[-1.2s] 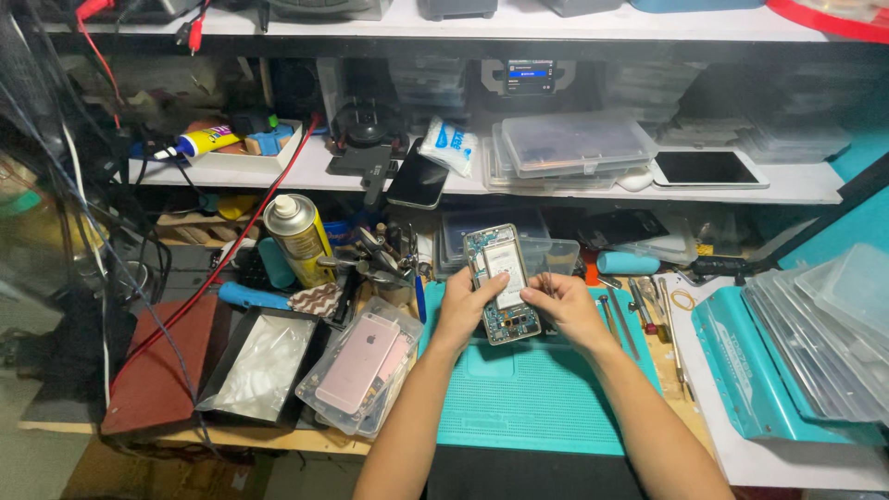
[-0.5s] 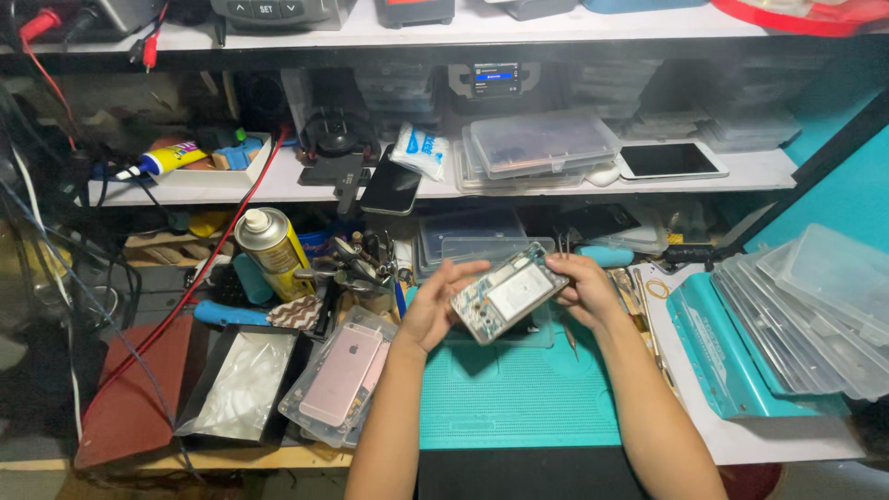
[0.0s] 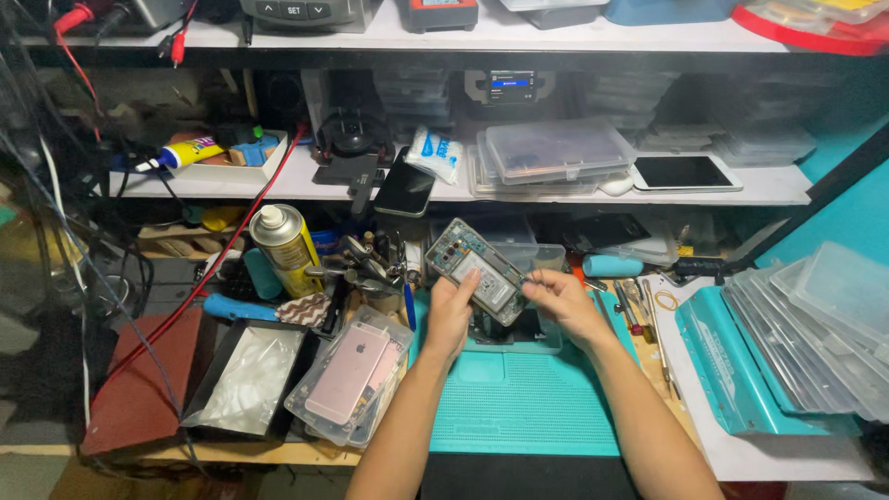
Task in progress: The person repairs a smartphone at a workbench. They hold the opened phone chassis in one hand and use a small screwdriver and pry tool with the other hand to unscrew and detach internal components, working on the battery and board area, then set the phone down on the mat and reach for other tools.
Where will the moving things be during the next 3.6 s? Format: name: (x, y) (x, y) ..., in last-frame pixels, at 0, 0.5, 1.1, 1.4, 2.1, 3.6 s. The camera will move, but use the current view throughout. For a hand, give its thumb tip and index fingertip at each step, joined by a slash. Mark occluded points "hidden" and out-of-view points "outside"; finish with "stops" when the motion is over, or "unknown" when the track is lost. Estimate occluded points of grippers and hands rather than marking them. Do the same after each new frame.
opened smartphone chassis: (479, 272) (492, 290) (492, 296) (494, 297) (490, 289) (485, 283)
thin metal tweezers: (532, 279) (529, 277) (523, 278) (522, 281) (537, 268) (606, 302)
left hand: (477, 268)/(486, 260) (494, 275)/(496, 269) (495, 279)/(496, 274) (496, 279)/(498, 274) (481, 269)/(486, 262) (496, 302)/(505, 265)
right hand: (523, 281)/(517, 283) (527, 282)/(526, 264) (525, 283)/(523, 273) (527, 286)/(520, 279) (536, 274)/(525, 272) (609, 325)/(619, 315)

